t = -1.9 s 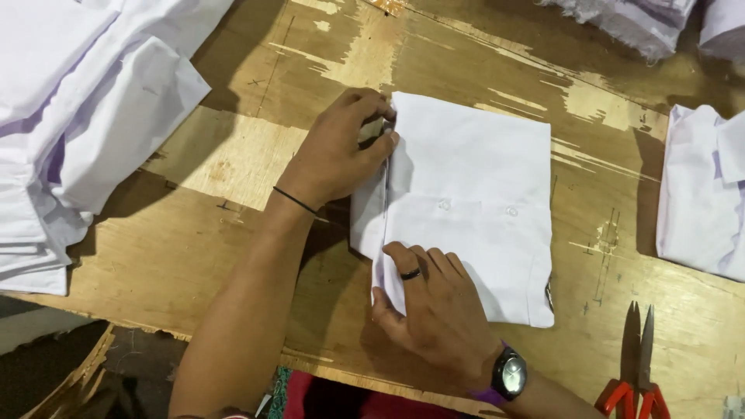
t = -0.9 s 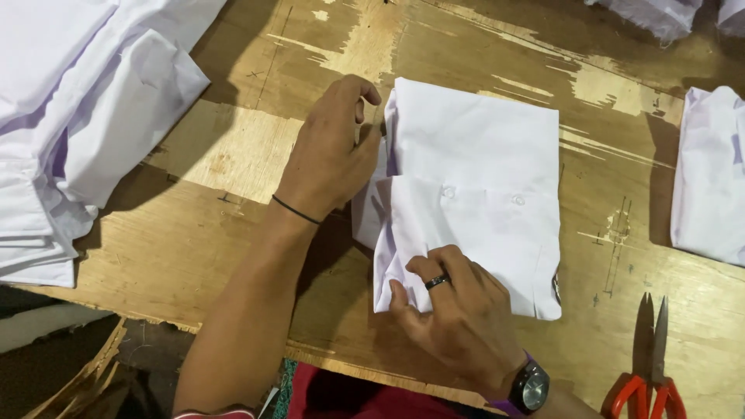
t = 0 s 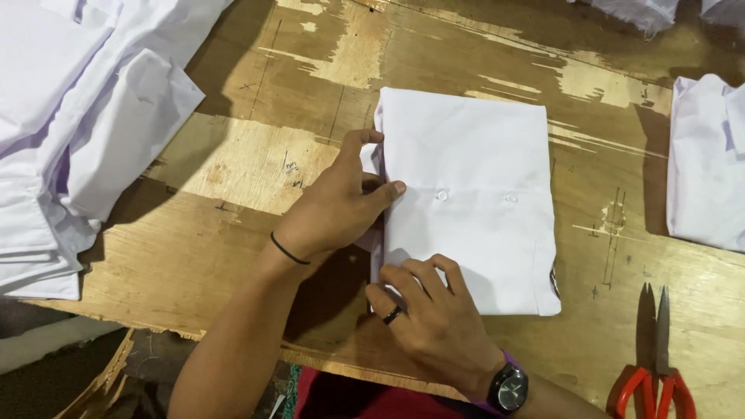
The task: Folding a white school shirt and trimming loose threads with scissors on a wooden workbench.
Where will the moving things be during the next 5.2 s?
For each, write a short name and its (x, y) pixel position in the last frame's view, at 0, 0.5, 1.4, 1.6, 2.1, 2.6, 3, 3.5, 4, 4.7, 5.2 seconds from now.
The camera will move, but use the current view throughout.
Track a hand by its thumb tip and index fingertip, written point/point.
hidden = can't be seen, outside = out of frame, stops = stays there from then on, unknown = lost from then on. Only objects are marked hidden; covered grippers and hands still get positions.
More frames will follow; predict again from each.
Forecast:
white school shirt: (463, 201) (460, 199) (450, 200) (450, 200) (450, 200) (450, 200) (450, 200) (450, 200) (450, 200) (447, 204) (499, 154)
left hand: (401, 181)/(384, 141) (391, 174)/(391, 127) (397, 141)/(394, 89) (437, 166)/(441, 107) (439, 178)/(422, 124) (478, 102)/(450, 54) (436, 122)/(412, 76) (445, 123)/(412, 77) (443, 282)/(425, 209) (534, 140)/(507, 127) (524, 36)/(513, 39)
right hand: (394, 291)/(377, 288) (395, 282)/(400, 257) (356, 324)/(357, 245) (425, 261)/(410, 217) (456, 204)/(476, 156) (500, 122)/(519, 94) (485, 132)/(508, 101) (483, 133)/(512, 98) (568, 223)/(562, 250) (526, 277)/(531, 275) (628, 205)/(616, 196)

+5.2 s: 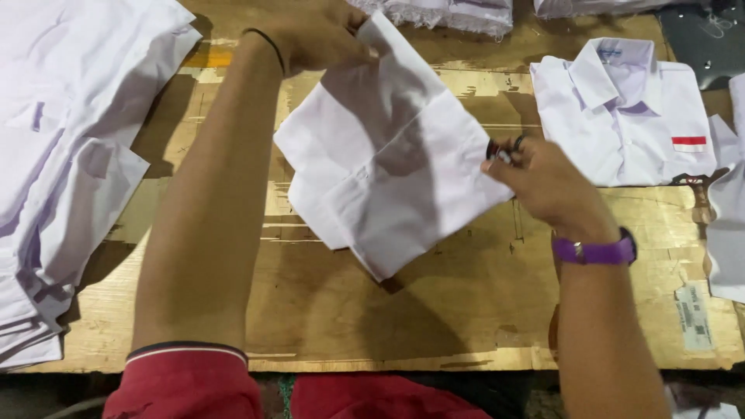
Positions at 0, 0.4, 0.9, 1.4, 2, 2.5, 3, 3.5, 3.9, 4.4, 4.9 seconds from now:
white school shirt: (390, 151) (401, 52) (369, 200) (376, 247) (374, 246) (375, 244) (369, 250) (374, 252) (373, 252) (375, 248) (391, 240)
right hand: (479, 163)/(479, 160) (521, 22)/(522, 11) (465, 247)/(456, 223) (445, 340)/(439, 321) (452, 210)/(463, 197) (406, 165)/(402, 147) (283, 181)/(299, 179) (273, 183)/(298, 183) (273, 181)/(287, 171) (471, 194)/(467, 202) (463, 165)/(470, 170)

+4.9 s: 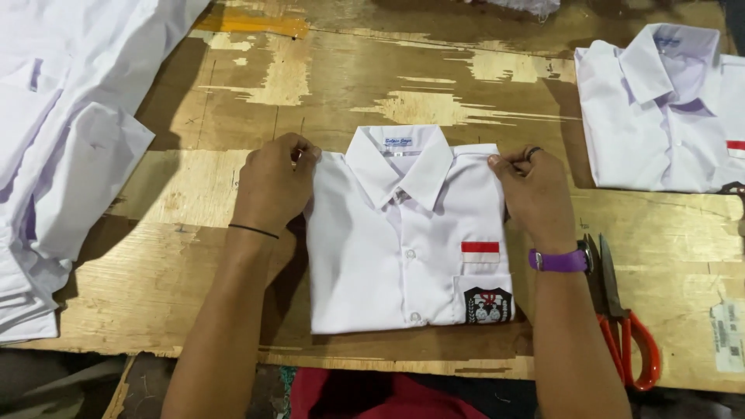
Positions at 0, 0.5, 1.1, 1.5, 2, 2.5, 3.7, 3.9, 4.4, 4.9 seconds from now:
white school shirt: (410, 235) (415, 228) (414, 223) (409, 220) (409, 220) (409, 220) (409, 220) (412, 221) (418, 219) (419, 215)
left hand: (310, 157)/(312, 154) (323, 158)/(305, 158) (311, 154)/(300, 139) (389, 211)/(358, 162) (375, 196)/(382, 150) (392, 162)/(393, 160) (389, 157)/(367, 117) (318, 150)/(292, 158) (321, 159)/(313, 143) (323, 161)/(299, 146)
right hand: (493, 159)/(499, 164) (504, 142)/(509, 141) (502, 148)/(511, 140) (431, 205)/(448, 162) (436, 188)/(434, 154) (410, 197)/(410, 169) (432, 197)/(450, 149) (510, 162)/(518, 154) (510, 153)/(506, 162) (516, 231)/(525, 220)

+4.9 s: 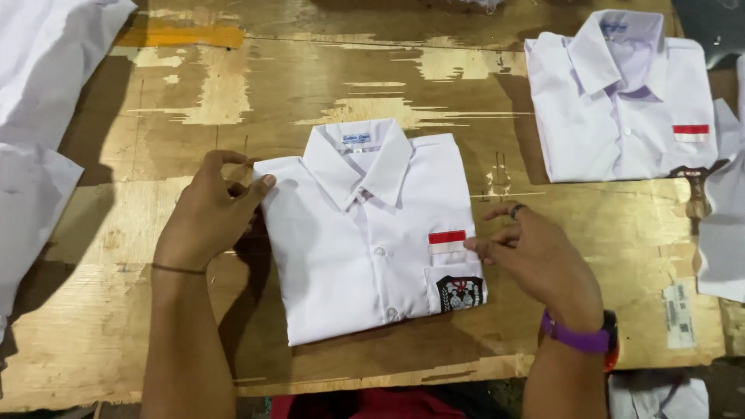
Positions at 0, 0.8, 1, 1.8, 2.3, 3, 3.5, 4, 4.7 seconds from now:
white school shirt: (372, 230) (383, 242) (382, 244) (377, 258) (372, 252) stops
red-handled scissors: (612, 349) (612, 349) (612, 349) (612, 349) (612, 349) (576, 302) (576, 307) (595, 332) (581, 340)
left hand: (266, 186)/(241, 170) (290, 341)/(297, 343) (297, 344)/(294, 343) (286, 355)/(263, 327) (461, 319)/(451, 281) (448, 309)/(448, 297) outside/(555, 398) (456, 301)/(491, 293) (473, 295)/(473, 303)
right hand: (469, 241)/(480, 224) (486, 312)/(493, 308) (491, 315)/(497, 311) (484, 319)/(493, 301) (484, 307)/(485, 298) (573, 330)/(593, 307) (567, 335)/(590, 297) (580, 365)/(601, 327) (607, 379)/(576, 316)

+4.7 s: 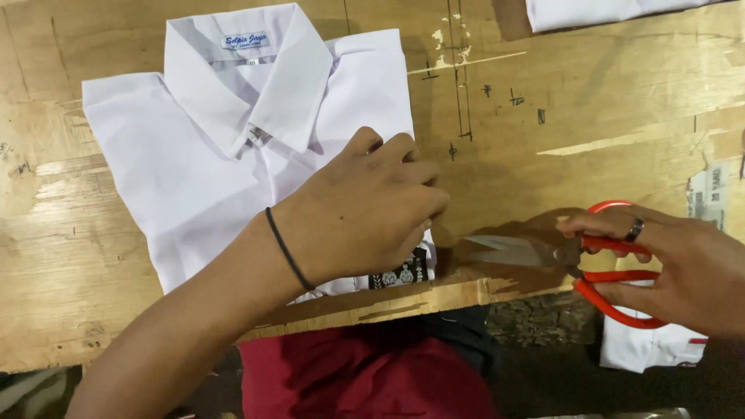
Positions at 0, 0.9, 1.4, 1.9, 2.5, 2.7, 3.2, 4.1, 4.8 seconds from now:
red-handled scissors: (562, 254) (531, 234) (531, 236) (527, 237) (521, 236) (522, 234) (527, 237) (528, 246) (517, 236)
left hand: (411, 212)/(414, 222) (407, 211)/(413, 219) (424, 214)/(428, 218) (427, 214)/(428, 217) (429, 214)/(428, 214) (429, 212)/(431, 210) (417, 213)/(423, 225) stops
right hand: (596, 293)/(564, 221) (575, 263)/(541, 218) (572, 268)/(535, 215) (576, 264)/(529, 215) (564, 263)/(524, 216) (556, 268)/(529, 209) (572, 267)/(537, 214) (564, 277)/(535, 222) (546, 271)/(523, 212)

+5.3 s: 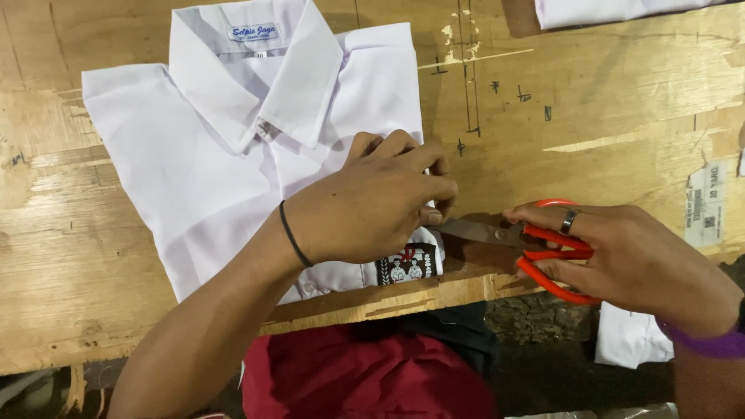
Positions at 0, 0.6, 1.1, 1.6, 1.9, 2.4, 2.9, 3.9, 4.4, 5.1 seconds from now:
white school shirt: (270, 158) (270, 158) (325, 192) (297, 187) (298, 189) (296, 191) (296, 191) (285, 192) (274, 198) (276, 199)
red-handled scissors: (508, 235) (593, 201) (608, 199) stops
left hand: (426, 212)/(435, 223) (212, 235)/(190, 180) (202, 273)/(203, 257) (197, 280)/(173, 267) (201, 287)/(176, 267) (219, 141)/(240, 111) (242, 130)/(251, 128) (114, 85)/(133, 86) (118, 98)/(135, 78) (107, 79)/(140, 81)
right hand: (540, 269)/(511, 211) (592, 229)/(624, 180) (453, 219)/(468, 214) (421, 215)/(440, 229) (419, 221)/(443, 210) (315, 171)/(289, 113) (292, 135)/(266, 105) (261, 109)/(288, 98) (214, 77)/(247, 61) (227, 32)/outside

